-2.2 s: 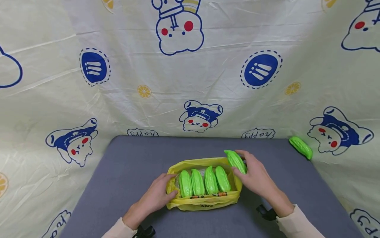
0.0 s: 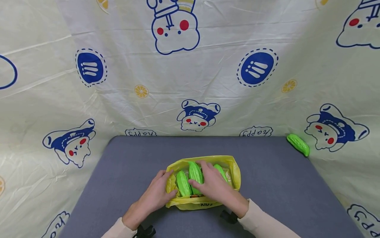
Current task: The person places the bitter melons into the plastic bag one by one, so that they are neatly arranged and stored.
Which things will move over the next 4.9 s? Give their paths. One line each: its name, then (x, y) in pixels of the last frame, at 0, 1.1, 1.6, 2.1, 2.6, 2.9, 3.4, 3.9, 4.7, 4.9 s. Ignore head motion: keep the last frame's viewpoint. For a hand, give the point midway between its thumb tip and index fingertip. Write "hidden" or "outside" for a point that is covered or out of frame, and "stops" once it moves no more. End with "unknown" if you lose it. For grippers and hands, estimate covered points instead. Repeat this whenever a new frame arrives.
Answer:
green bitter melon: (196, 177) (191, 181) stops
right hand: (199, 170) (201, 172) (211, 168) (224, 161) (241, 152) (256, 148) (274, 146) (284, 145) (297, 143) (299, 144)

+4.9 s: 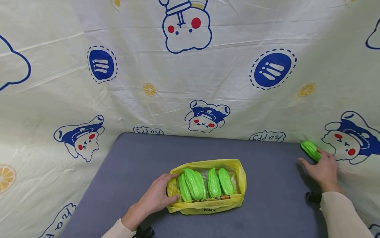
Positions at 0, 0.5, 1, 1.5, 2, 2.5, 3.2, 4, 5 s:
green bitter melon: (312, 151) (311, 152) (309, 153) (304, 156) (303, 155) (299, 153) (289, 153) (271, 157) (255, 160)
right hand: (315, 152) (315, 153) (312, 156) (314, 156) (312, 154) (308, 152) (299, 150) (283, 152) (267, 152)

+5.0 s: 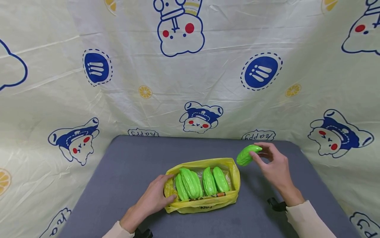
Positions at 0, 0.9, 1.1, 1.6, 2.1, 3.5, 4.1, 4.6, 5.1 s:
green bitter melon: (248, 155) (231, 160) (228, 161) (221, 166) (213, 171) (204, 179) stops
right hand: (258, 149) (240, 148) (235, 149) (226, 152) (218, 157) (207, 165) (207, 165) (209, 165) (212, 164)

